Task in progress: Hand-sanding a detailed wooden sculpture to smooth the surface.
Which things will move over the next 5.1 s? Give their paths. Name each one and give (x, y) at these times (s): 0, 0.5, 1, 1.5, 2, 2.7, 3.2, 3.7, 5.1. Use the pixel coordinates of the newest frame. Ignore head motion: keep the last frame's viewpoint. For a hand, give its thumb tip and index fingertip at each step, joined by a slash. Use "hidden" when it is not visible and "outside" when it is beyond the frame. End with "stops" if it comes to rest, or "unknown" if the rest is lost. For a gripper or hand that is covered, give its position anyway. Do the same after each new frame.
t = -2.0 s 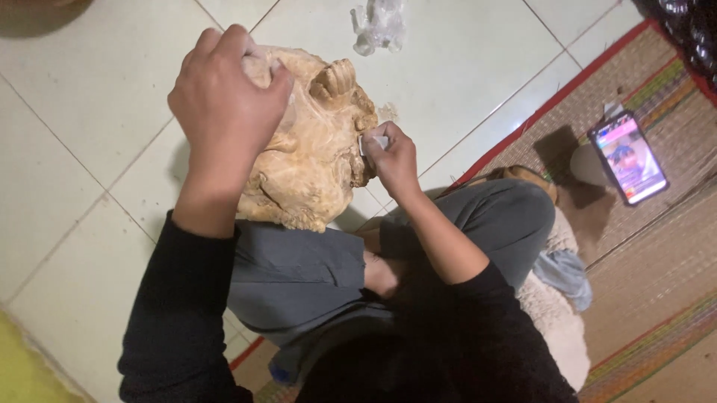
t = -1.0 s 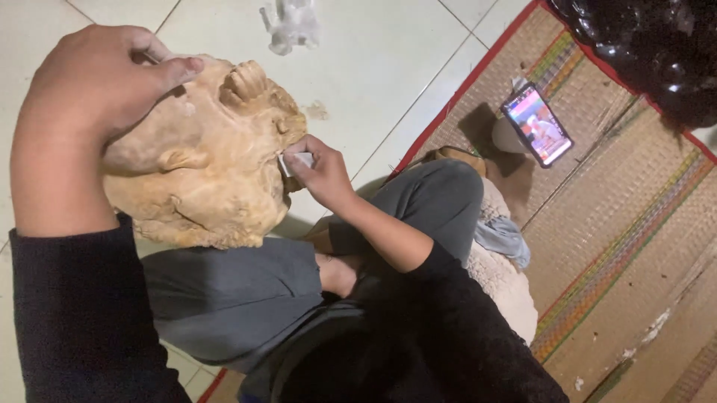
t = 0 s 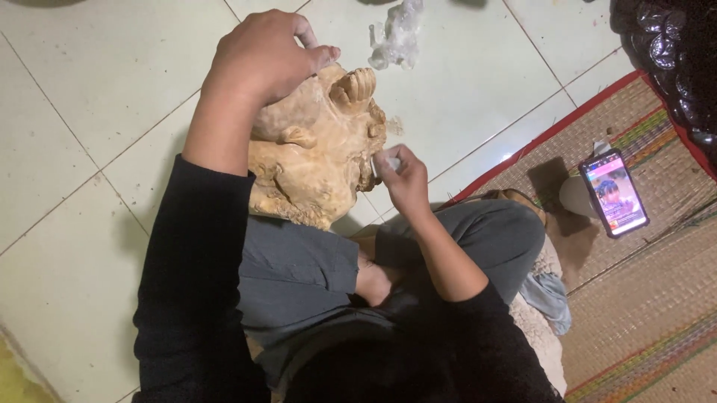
folded gray sandpaper piece: (385, 165) (378, 154) (377, 147) (388, 164) (392, 162) (391, 162) (384, 187) (389, 184) (390, 181)
left hand: (332, 53)/(306, 55) (330, 56)/(304, 57) (324, 54)/(302, 57) (331, 49)/(303, 48) (325, 48)/(300, 48) (324, 47)/(299, 49) (320, 45)/(296, 43) (317, 39)/(295, 42) (320, 39)/(297, 41)
right hand: (377, 159)/(379, 163) (374, 156)/(377, 155) (371, 145)/(369, 143) (379, 160)/(377, 155) (388, 156)/(386, 156) (389, 154)/(390, 154) (380, 183)/(381, 180) (385, 181)/(387, 176) (378, 176)/(383, 178)

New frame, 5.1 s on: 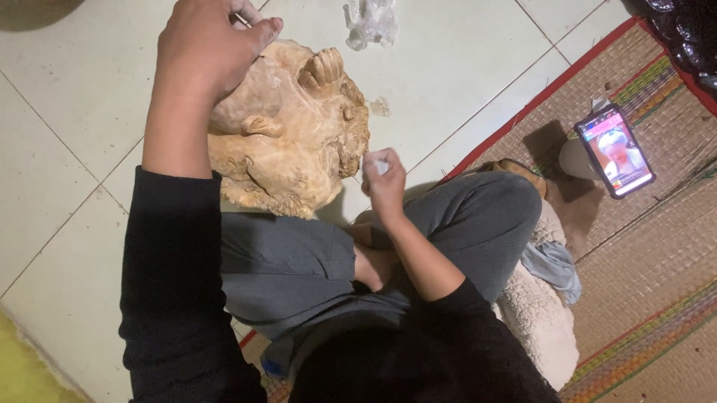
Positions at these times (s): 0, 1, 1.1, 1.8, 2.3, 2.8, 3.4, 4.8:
folded gray sandpaper piece: (376, 166) (375, 154) (381, 150) (368, 166) (369, 169) (366, 168) (369, 173) (363, 165)
right hand: (364, 161)/(369, 163) (375, 159)/(371, 154) (379, 153)/(382, 150) (367, 167)/(364, 160) (367, 172)/(366, 165) (364, 169)/(365, 162) (364, 171)/(367, 167) (365, 175)/(358, 165)

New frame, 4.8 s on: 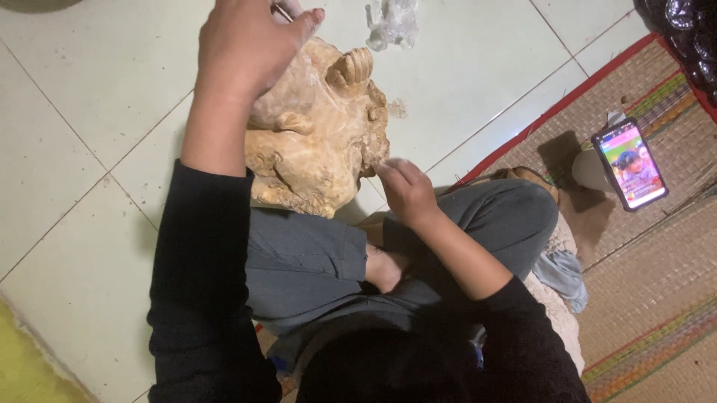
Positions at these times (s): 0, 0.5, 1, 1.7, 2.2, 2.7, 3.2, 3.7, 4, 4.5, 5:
folded gray sandpaper piece: (383, 165) (383, 166) (381, 160) (376, 172) (378, 188) (384, 180) (385, 178) (389, 180) (373, 186) (374, 183) (387, 178)
left hand: (315, 14)/(295, 25) (312, 13)/(292, 15) (312, 11)/(292, 23) (309, 14)/(291, 16) (304, 12)/(289, 22) (300, 12)/(283, 18) (294, 7)/(280, 15) (291, 5)/(278, 11) (289, 5)/(276, 14) (286, 3)/(274, 11) (280, 5)/(267, 9)
right hand: (384, 174)/(378, 165) (386, 173)/(381, 164) (384, 168)/(377, 160) (375, 174)/(375, 168) (372, 185)/(372, 181) (382, 182)/(386, 174) (378, 173)/(379, 166) (383, 175)/(386, 170) (368, 184)/(369, 178) (370, 182)/(374, 176) (382, 172)/(386, 167)

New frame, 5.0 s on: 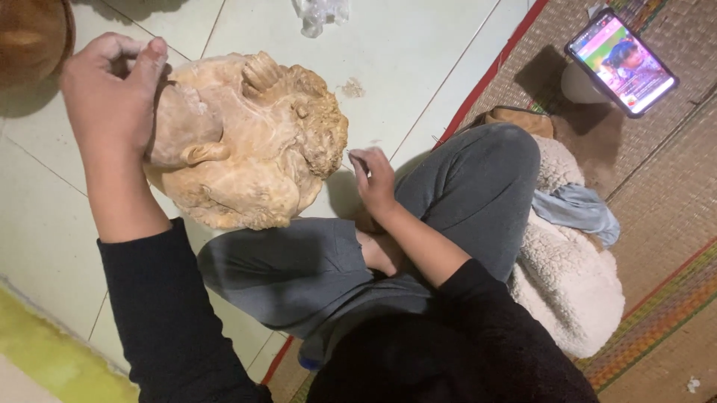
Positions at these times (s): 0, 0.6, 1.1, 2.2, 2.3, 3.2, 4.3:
folded gray sandpaper piece: (358, 162) (335, 157) (327, 155) (340, 163) (338, 163) (339, 150) (329, 140)
left hand: (158, 47)/(150, 54) (169, 87)/(152, 75) (166, 87)/(148, 73) (170, 86)/(160, 81) (170, 83)/(160, 80) (163, 79)/(155, 79) (167, 76)/(160, 79)
right hand: (352, 159)/(353, 152) (334, 165)/(326, 156) (327, 162)/(320, 154) (338, 164)/(333, 154) (340, 170)/(328, 159) (332, 146)/(331, 146) (321, 142)/(322, 137)

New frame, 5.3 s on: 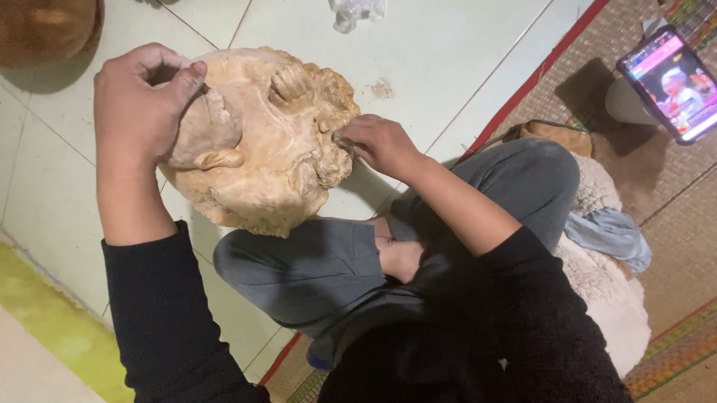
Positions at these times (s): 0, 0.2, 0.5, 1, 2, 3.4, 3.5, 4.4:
right hand: (344, 146)/(338, 136) (329, 143)/(328, 136) (364, 154)/(345, 143) (352, 144)/(351, 131) (342, 154)/(338, 146) (333, 144)/(338, 142) (332, 149)/(338, 147) (339, 141)/(338, 139)

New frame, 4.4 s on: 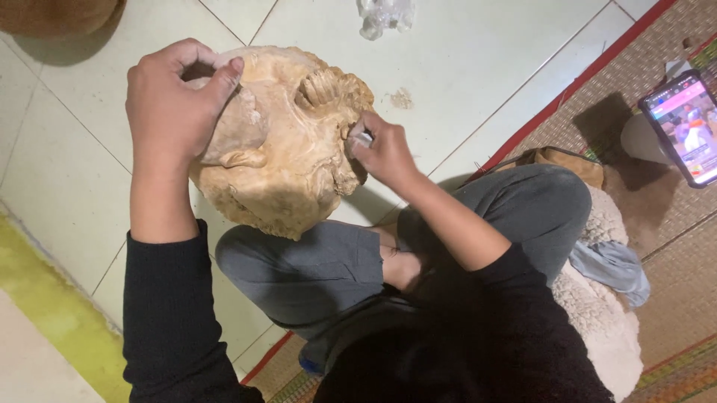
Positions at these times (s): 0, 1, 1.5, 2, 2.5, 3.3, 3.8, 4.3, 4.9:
carved wooden sculpture: (278, 139) (275, 137) (269, 146) (271, 148) (273, 156) (275, 155) (271, 154) (272, 150) (275, 149)
folded gray sandpaper piece: (361, 138) (358, 144) (362, 143) (366, 140) (359, 149) (344, 130) (349, 122) (346, 125) (368, 114)
left hand: (234, 71)/(225, 73) (139, 29)/(172, 74) (228, 58)/(223, 77) (244, 70)/(241, 73) (257, 71)/(246, 72) (254, 66)/(236, 67) (248, 66)/(233, 72) (248, 62)/(232, 71) (247, 57)/(232, 63)
right hand: (354, 144)/(354, 143) (348, 147)/(352, 149) (349, 150)/(354, 152) (354, 149)/(356, 150) (348, 155)/(355, 151) (354, 136)/(341, 134) (360, 123)/(347, 122) (356, 126)/(343, 124) (369, 118)/(358, 111)

